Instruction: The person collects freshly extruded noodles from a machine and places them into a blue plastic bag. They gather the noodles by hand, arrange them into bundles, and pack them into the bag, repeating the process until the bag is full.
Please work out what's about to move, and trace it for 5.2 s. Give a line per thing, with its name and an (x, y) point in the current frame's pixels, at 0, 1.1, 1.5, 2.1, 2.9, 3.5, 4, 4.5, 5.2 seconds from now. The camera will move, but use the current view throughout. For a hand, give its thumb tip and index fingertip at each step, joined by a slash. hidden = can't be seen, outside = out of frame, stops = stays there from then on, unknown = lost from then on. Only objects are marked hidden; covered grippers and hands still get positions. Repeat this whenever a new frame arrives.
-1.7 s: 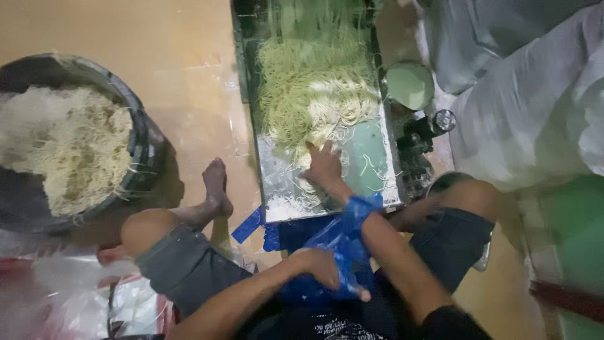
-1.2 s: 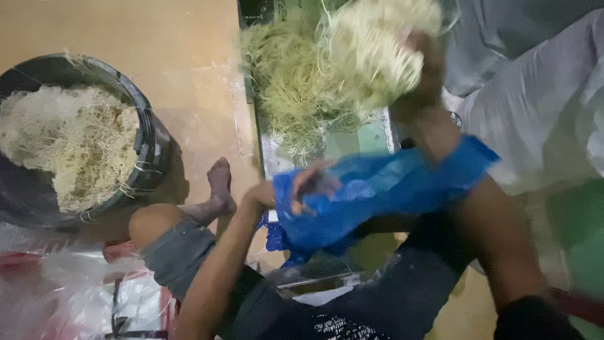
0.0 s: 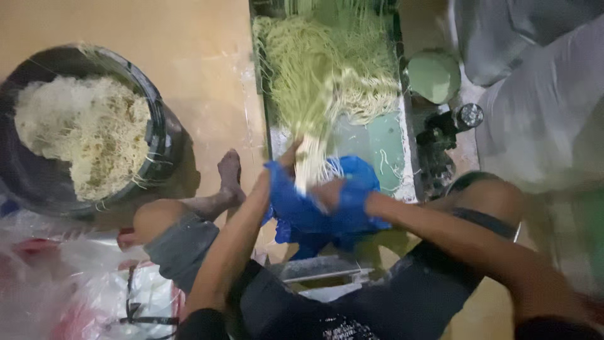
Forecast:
blue plastic bag: (326, 206) (332, 209) (340, 208) (331, 206) (337, 215) (335, 207) (330, 214) (330, 206) (334, 213)
bundle of fresh noodle strands: (313, 151) (297, 146) (370, 171) (312, 156) (322, 164) (323, 139) (345, 141) (310, 148) (312, 162)
left hand: (303, 137)/(312, 154) (300, 159)/(306, 167) (306, 256)/(317, 206) (312, 177)/(316, 162) (324, 165)/(325, 166) (339, 181)/(338, 170) (335, 161)/(327, 146) (323, 181)/(324, 163) (318, 146)/(325, 149)
right hand: (320, 196)/(324, 175) (346, 143)/(347, 140) (433, 130)/(419, 125) (324, 169)/(314, 164) (362, 144)/(354, 150) (342, 92)/(327, 73) (341, 187)/(332, 185) (336, 122)/(304, 136) (340, 238)/(328, 212)

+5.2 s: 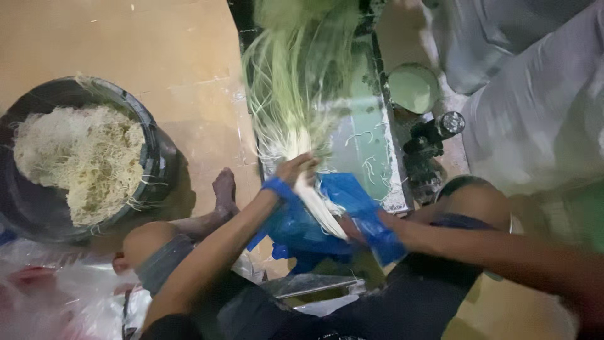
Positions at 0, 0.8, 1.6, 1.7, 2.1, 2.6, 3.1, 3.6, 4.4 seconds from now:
blue plastic bag: (326, 219) (332, 209) (318, 212) (319, 208) (321, 216) (328, 219) (316, 211) (310, 208) (317, 193)
bundle of fresh noodle strands: (302, 170) (349, 153) (328, 161) (355, 168) (304, 188) (291, 172) (353, 153) (287, 183) (289, 161)
left hand: (307, 154)/(315, 157) (312, 173)/(316, 173) (290, 240)/(303, 212) (284, 253)/(299, 222) (297, 157)/(300, 140) (309, 211)/(316, 196) (296, 200)/(299, 181) (258, 145)/(265, 147) (285, 188)/(281, 182)
right hand: (332, 244)/(319, 219) (364, 160)/(340, 158) (394, 107)/(350, 103) (412, 120)/(385, 112) (328, 214)/(320, 196) (300, 144)/(278, 161) (368, 156)/(348, 161) (338, 242)/(325, 228) (325, 187)/(319, 165)

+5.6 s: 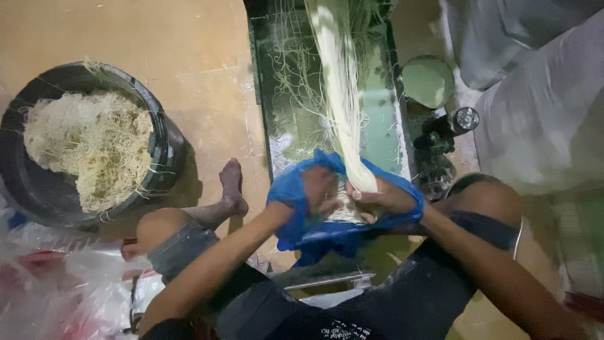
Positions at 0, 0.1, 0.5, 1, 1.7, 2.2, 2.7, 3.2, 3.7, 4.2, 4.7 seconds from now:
blue plastic bag: (335, 206) (340, 206) (328, 201) (335, 191) (332, 185) (341, 183) (337, 184) (336, 185) (346, 198) (339, 195) (327, 188)
bundle of fresh noodle strands: (351, 156) (351, 159) (340, 172) (303, 157) (306, 146) (301, 140) (300, 142) (353, 129) (362, 155) (349, 152) (308, 159)
left hand: (338, 202)/(336, 176) (339, 208)/(341, 183) (346, 185)/(343, 194) (295, 138)/(300, 134) (306, 174)/(304, 162) (293, 186)/(283, 178) (296, 159)/(299, 169) (301, 213)/(295, 181) (338, 199)/(338, 177) (336, 164)/(334, 178) (270, 115)/(278, 109)
right hand: (358, 198)/(354, 198) (354, 196)/(362, 198) (346, 236)/(331, 239) (388, 170)/(383, 163) (330, 189)/(319, 168) (381, 210)/(354, 183) (358, 129)/(334, 153) (423, 61)/(384, 70) (360, 190)/(364, 187) (352, 206)/(355, 211) (372, 203)/(360, 199)

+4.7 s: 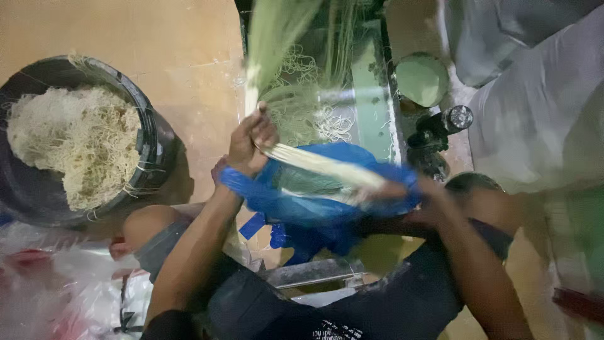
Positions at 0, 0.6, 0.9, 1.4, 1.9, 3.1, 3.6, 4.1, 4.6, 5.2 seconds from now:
blue plastic bag: (316, 189) (328, 187) (319, 186) (322, 193) (315, 188) (331, 183) (323, 167) (328, 156) (316, 144) (325, 128)
bundle of fresh noodle strands: (297, 159) (286, 144) (294, 140) (299, 157) (360, 140) (337, 160) (315, 150) (280, 124) (291, 132) (283, 110)
left hand: (258, 114)/(266, 107) (288, 183)/(282, 165) (274, 174)/(262, 166) (304, 192)/(313, 188) (283, 239)/(285, 190) (336, 157)/(347, 177) (270, 106)/(270, 121) (279, 143)/(273, 142) (279, 159)/(280, 138) (291, 131)/(295, 134)
right hand: (362, 204)/(351, 199) (420, 199)/(353, 167) (307, 190)/(313, 188) (322, 113)/(290, 139) (371, 138)/(352, 147) (344, 210)/(328, 208) (369, 165)/(372, 167) (405, 160)/(385, 159) (334, 160)/(333, 151) (366, 81)/(323, 114)

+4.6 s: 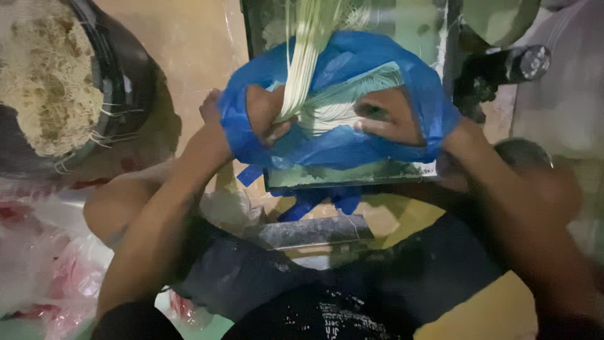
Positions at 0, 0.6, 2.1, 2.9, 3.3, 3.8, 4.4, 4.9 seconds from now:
blue plastic bag: (335, 104) (357, 102) (354, 121) (336, 104) (371, 93) (365, 95) (353, 102) (341, 116)
bundle of fresh noodle strands: (300, 85) (292, 69) (389, 60) (319, 79) (315, 51) (303, 46) (392, 73) (336, 88)
left hand: (283, 126)/(284, 94) (304, 107)/(310, 110) (333, 55)/(344, 62) outside (315, 83)/(316, 59) (308, 58)/(307, 70) (321, 175)/(330, 128) (354, 168)/(365, 135)
right hand: (357, 130)/(356, 113) (441, 21)/(354, 70) (380, 98)/(385, 110) (380, 142)/(378, 131) (430, 80)/(423, 50) (447, 20)/(392, 53) outside (388, 60)/(318, 103)

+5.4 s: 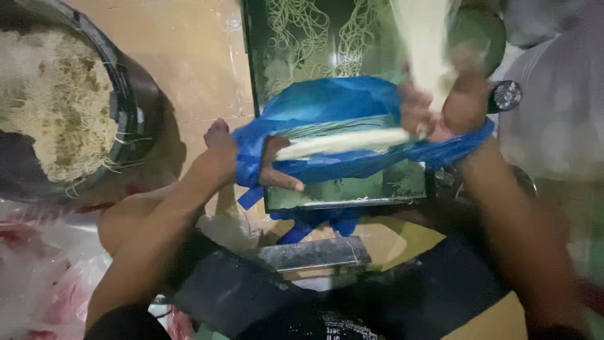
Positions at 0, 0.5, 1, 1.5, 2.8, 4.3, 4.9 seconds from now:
blue plastic bag: (344, 132) (350, 139) (348, 144) (333, 141) (348, 143) (355, 145) (352, 149)
bundle of fresh noodle strands: (401, 123) (393, 107) (372, 94) (303, 142) (306, 85) (375, 96) (387, 83)
left hand: (299, 187)/(292, 137) (331, 158)/(327, 138) (340, 112)/(343, 115) (264, 38)/(274, 47) (320, 109)/(315, 113) (337, 152)/(323, 139) (341, 108)/(342, 112)
right hand: (468, 57)/(416, 80) (396, 139)/(392, 150) (371, 139)/(368, 138) (344, 242)/(347, 241) (381, 91)/(354, 92) (375, 136)/(394, 143) (383, 114)/(387, 128)

